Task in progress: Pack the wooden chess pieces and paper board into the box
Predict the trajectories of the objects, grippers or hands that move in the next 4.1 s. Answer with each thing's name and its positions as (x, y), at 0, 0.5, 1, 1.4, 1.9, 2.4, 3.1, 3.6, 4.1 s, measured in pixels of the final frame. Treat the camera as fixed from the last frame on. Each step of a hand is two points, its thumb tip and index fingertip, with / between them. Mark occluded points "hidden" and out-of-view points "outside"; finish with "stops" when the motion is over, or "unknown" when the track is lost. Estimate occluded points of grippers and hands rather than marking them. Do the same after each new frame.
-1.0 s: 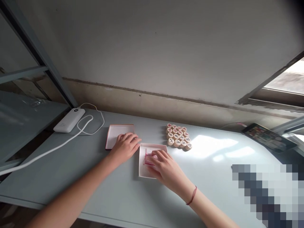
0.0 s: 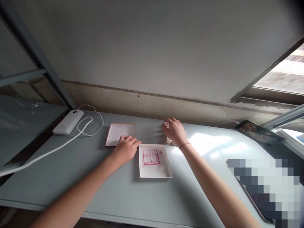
round wooden chess piece, red character: (166, 125) (164, 126) (146, 148) (145, 148) (142, 147) (142, 150) (142, 150) hidden hidden
round wooden chess piece, red character: (172, 126) (172, 126) (172, 126) (172, 126) (172, 126) (171, 125) (170, 123) (154, 147) (161, 148)
left hand: (133, 146)/(140, 145) (144, 152)/(146, 150) (133, 145)/(138, 145) (134, 146)/(141, 145) (135, 147)/(141, 146) (144, 153)/(144, 148) (132, 145)/(140, 144) (151, 151)/(153, 146) (148, 152)/(151, 148)
right hand: (165, 125)/(164, 123) (166, 124)/(164, 124) (145, 149)/(140, 149) (147, 151)/(141, 147) (144, 150)/(143, 151) (171, 124)/(170, 122) (167, 125)/(165, 120) (157, 147)/(157, 141) (159, 151)/(156, 149)

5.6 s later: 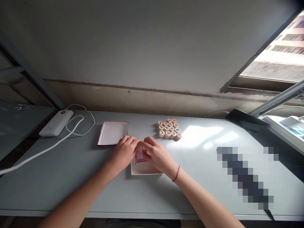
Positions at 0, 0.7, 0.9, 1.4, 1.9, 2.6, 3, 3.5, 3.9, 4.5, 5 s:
round wooden chess piece, red character: (170, 120) (170, 120) (170, 120) (169, 120) (168, 120) (150, 139) (158, 137) (150, 148) (148, 145) stops
left hand: (135, 146)/(141, 142) (137, 144)/(140, 139) (138, 149)/(145, 139) (141, 146)/(147, 145) (143, 150)/(148, 146) (151, 142)/(154, 137) (149, 149)/(149, 151) (145, 150)/(148, 143) (146, 150)/(149, 143) (139, 151)/(145, 144) (142, 151)/(146, 144)
right hand: (145, 150)/(138, 146) (145, 147)/(142, 146) (145, 149)/(143, 146) (170, 119)/(168, 116) (167, 122)/(167, 121) (150, 138)/(149, 131) (157, 140)/(153, 137) (153, 149)/(150, 149) (162, 131)/(162, 131) (171, 121)/(172, 121) (173, 122)/(173, 119)

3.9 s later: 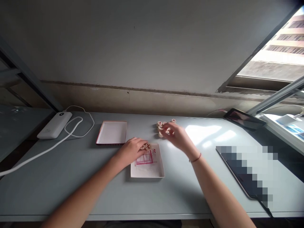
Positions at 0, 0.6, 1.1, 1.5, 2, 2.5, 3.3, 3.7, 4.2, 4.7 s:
round wooden chess piece, red character: (173, 121) (172, 120) (173, 119) (163, 132) (154, 147) stops
round wooden chess piece, red character: (160, 124) (160, 124) (160, 124) (160, 124) (160, 124) (160, 124) (160, 123) (143, 135) (150, 142) (139, 153)
left hand: (146, 151)/(149, 144) (139, 152)/(145, 145) (142, 152)/(145, 145) (150, 146)/(153, 136) (152, 151)/(153, 142) (146, 149)/(147, 140) (134, 153)/(139, 137) (140, 144)/(141, 133) (138, 155)/(138, 156) (129, 147)/(130, 149)
right hand: (161, 131)/(162, 131) (170, 121)/(171, 121) (172, 122)/(172, 119) (162, 133)/(159, 130) (159, 148)/(155, 148) (157, 149)/(155, 152) (159, 125)/(157, 125) (142, 135)/(142, 132) (148, 143)/(147, 140) (142, 157)/(139, 155)

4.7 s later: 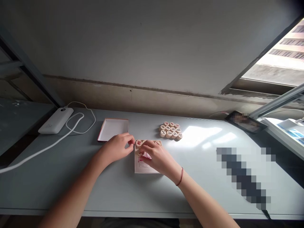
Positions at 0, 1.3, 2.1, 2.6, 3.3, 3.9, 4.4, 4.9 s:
round wooden chess piece, red character: (166, 124) (166, 122) (158, 139) (157, 146) (146, 151) stops
round wooden chess piece, red character: (171, 124) (171, 124) (171, 124) (171, 124) (171, 124) (172, 123) (166, 121) (164, 138)
left hand: (131, 145)/(132, 147) (134, 141)/(136, 145) (149, 149)/(152, 147) (147, 154)/(147, 151) (143, 152)/(147, 144) (145, 154)/(147, 142) (148, 146)/(151, 134) (152, 152)/(156, 150)
right hand: (143, 155)/(140, 154) (164, 124)/(164, 123) (157, 137)/(156, 138) (156, 150)/(152, 147) (146, 153)/(146, 152) (169, 125)/(169, 125) (163, 124)/(163, 122) (161, 138)/(161, 137)

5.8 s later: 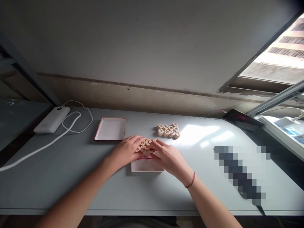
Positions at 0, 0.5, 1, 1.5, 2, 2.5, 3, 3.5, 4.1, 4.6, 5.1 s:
round wooden chess piece, red character: (175, 125) (175, 125) (174, 123) (163, 138) (160, 143) (169, 139) (157, 149) stops
round wooden chess piece, black character: (160, 126) (160, 126) (160, 126) (160, 126) (160, 126) (160, 126) (160, 126) (160, 126) (146, 130) (153, 139) (148, 146)
left hand: (145, 153)/(148, 140) (143, 151)/(147, 141) (143, 154)/(149, 137) (154, 150)/(156, 135) (153, 151)/(158, 145) (157, 152)/(155, 154) (140, 151)/(143, 143) (137, 150)/(144, 141) (143, 145)/(146, 131) (138, 155)/(140, 155) (135, 157)/(136, 161)
right hand: (154, 153)/(150, 150) (152, 148)/(154, 148) (173, 123)/(176, 127) (162, 136)/(162, 140) (159, 143)/(157, 142) (168, 143)/(162, 139) (160, 153)/(157, 154) (159, 133)/(159, 131) (146, 131)/(146, 129) (150, 140)/(150, 138) (149, 151)/(143, 147)

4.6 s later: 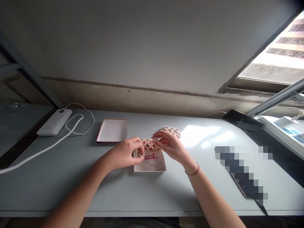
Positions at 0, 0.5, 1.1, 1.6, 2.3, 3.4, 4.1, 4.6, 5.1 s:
round wooden chess piece, black character: (155, 140) (151, 146) (140, 157) (139, 153) stops
round wooden chess piece, black character: (166, 128) (166, 128) (166, 128) (166, 128) (165, 126) (153, 144) (156, 145) (153, 152) (149, 152)
left hand: (141, 156)/(142, 156) (138, 158)/(138, 161) (134, 144)/(135, 148) (137, 166)/(126, 170) (139, 161)/(131, 166) (154, 152)/(157, 140) (150, 155)/(150, 158) (147, 152)/(149, 152) (142, 152)/(143, 152)
right hand: (152, 141)/(152, 139) (151, 152)/(146, 148) (146, 159)/(144, 159) (153, 139)/(154, 139) (164, 126)/(165, 123) (153, 144)/(151, 140) (156, 144)/(154, 146) (156, 155)/(149, 153) (153, 156)/(150, 154)

